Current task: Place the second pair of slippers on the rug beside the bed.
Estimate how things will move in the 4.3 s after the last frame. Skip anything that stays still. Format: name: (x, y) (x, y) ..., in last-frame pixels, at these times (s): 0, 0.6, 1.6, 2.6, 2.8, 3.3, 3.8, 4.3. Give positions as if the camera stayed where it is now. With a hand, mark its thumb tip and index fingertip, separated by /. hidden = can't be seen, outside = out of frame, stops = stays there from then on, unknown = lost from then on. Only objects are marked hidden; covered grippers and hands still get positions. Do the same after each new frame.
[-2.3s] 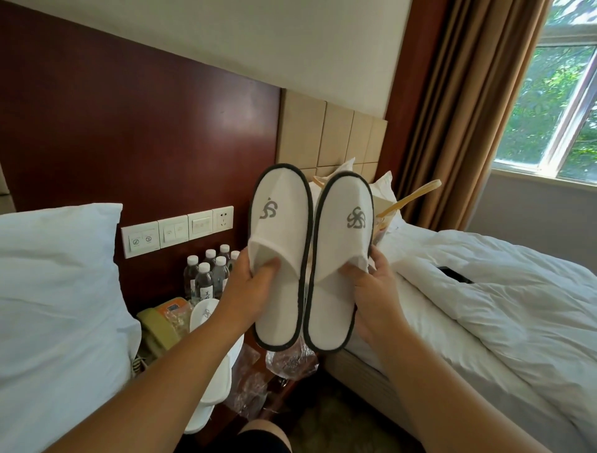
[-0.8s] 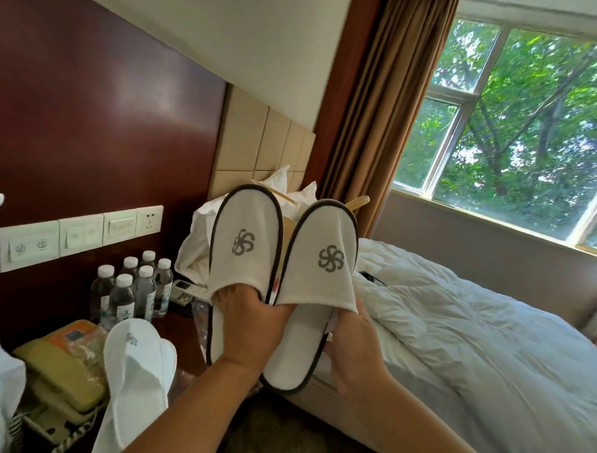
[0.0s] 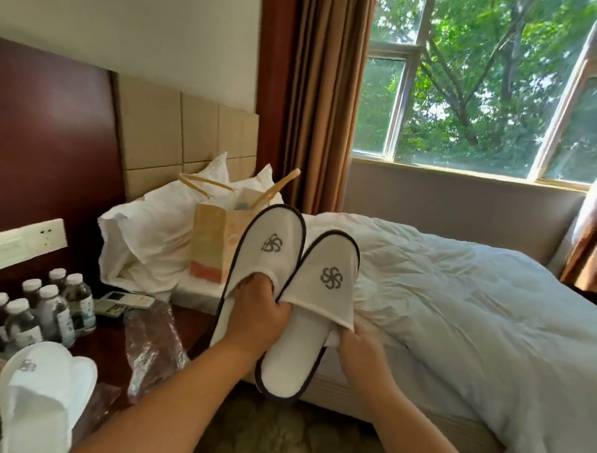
white slipper with dark trim: (258, 276) (381, 315) (365, 356) (361, 370) (363, 377) (377, 385) (377, 393) (382, 449)
white slipper with dark trim: (310, 313) (365, 360) (350, 397) (340, 401) (342, 402) (350, 407) (352, 421) (354, 452)
left hand: (290, 293)/(278, 283) (369, 327)/(380, 303) (362, 386)/(376, 378) (355, 394)/(357, 388) (352, 391)/(358, 393) (352, 392)/(359, 381) (360, 400)/(365, 389) outside/(362, 446)
right hand: (337, 317)/(324, 327) (430, 365)/(424, 338) (363, 400)/(350, 383) (366, 414)/(356, 402) (369, 406)/(360, 405) (361, 406)/(357, 404) (360, 408)/(358, 406) outside

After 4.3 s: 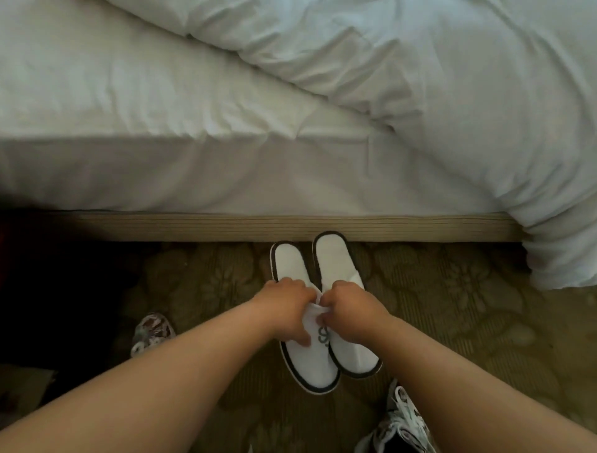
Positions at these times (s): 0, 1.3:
white slipper with dark trim: (302, 316) (308, 299)
left hand: (311, 336)/(315, 303) (319, 313)/(316, 304)
right hand: (319, 314)/(319, 312) (344, 320)/(338, 307)

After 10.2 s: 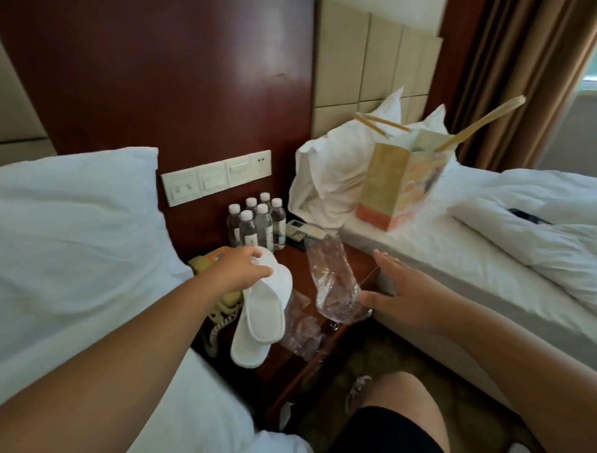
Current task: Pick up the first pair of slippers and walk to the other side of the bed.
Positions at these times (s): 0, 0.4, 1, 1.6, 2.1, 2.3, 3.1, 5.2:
all-white slipper with grey logo: (264, 294) (262, 294) (288, 277) (344, 285) (360, 290) (360, 294) (395, 262) outside
all-white slipper with grey logo: (254, 332) (254, 332) (254, 332) (254, 332) (262, 315) (261, 308) (337, 244) outside
left hand: (274, 270)/(260, 256) (259, 293)/(241, 299) (278, 264)/(267, 279) (323, 272)/(307, 278) (259, 310)/(251, 294) (258, 287)/(252, 290) (318, 240)/(312, 243) outside
right hand: (355, 292)/(370, 245) (316, 306)/(329, 259) (296, 301)/(326, 261) (366, 273)/(354, 278) (381, 275)/(366, 273) (378, 276)/(376, 265) (417, 262)/(427, 232) outside

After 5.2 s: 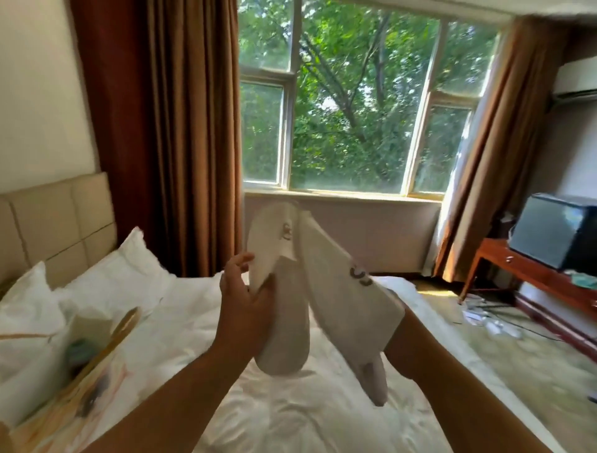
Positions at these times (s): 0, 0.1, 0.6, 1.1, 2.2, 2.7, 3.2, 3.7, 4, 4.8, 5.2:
all-white slipper with grey logo: (347, 304) (391, 277) (595, 282) outside outside outside outside outside outside (492, 199) (459, 193)
all-white slipper with grey logo: (279, 288) (299, 257) (518, 261) outside outside outside outside outside outside (493, 191) (463, 186)
left hand: (275, 274)/(254, 258) (288, 250)/(273, 233) (468, 259)/(460, 235) outside outside outside outside outside (583, 210)/(572, 194) (476, 195)/(475, 185) (455, 190)/(446, 182)
right hand: (347, 312)/(335, 303) (390, 283)/(388, 289) outside outside outside outside outside outside outside (499, 195)/(493, 193) (461, 190)/(460, 186)

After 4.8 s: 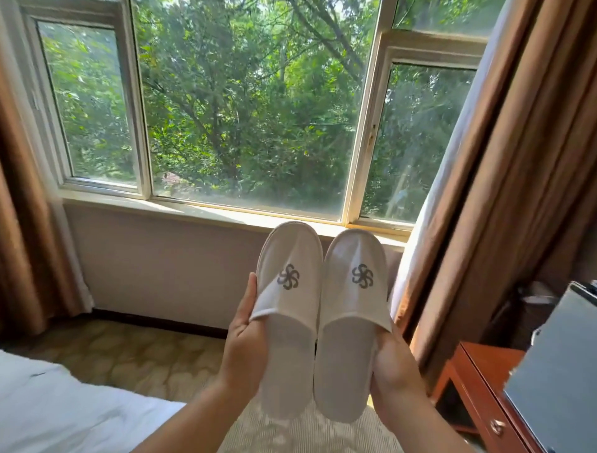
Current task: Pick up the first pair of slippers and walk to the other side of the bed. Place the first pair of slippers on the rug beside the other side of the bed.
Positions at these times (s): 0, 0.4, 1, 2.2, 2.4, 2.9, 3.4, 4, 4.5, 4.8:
all-white slipper with grey logo: (351, 324) (319, 263) (274, 216) (173, 190) (159, 209) (135, 260) (162, 311) (159, 365) (153, 393) (153, 396)
all-white slipper with grey logo: (288, 320) (283, 260) (256, 216) (152, 193) (136, 208) (104, 260) (130, 321) (133, 378) (130, 408) (131, 412)
left hand: (268, 308)/(258, 273) (285, 259)/(258, 231) (258, 207)/(252, 204) (174, 189)/(155, 196) (150, 210)/(149, 213) (122, 262)/(119, 258) (149, 318)/(146, 318) (148, 370)/(146, 375) (144, 397)/(140, 403) (142, 408)/(132, 420)
right hand: (374, 315)/(367, 299) (330, 254)/(329, 243) (271, 217)/(264, 214) (175, 187)/(169, 187) (165, 208)/(156, 210) (139, 249)/(148, 246) (143, 305)/(131, 318) (147, 368)/(137, 374) (146, 389)/(144, 392) (141, 403)/(138, 399)

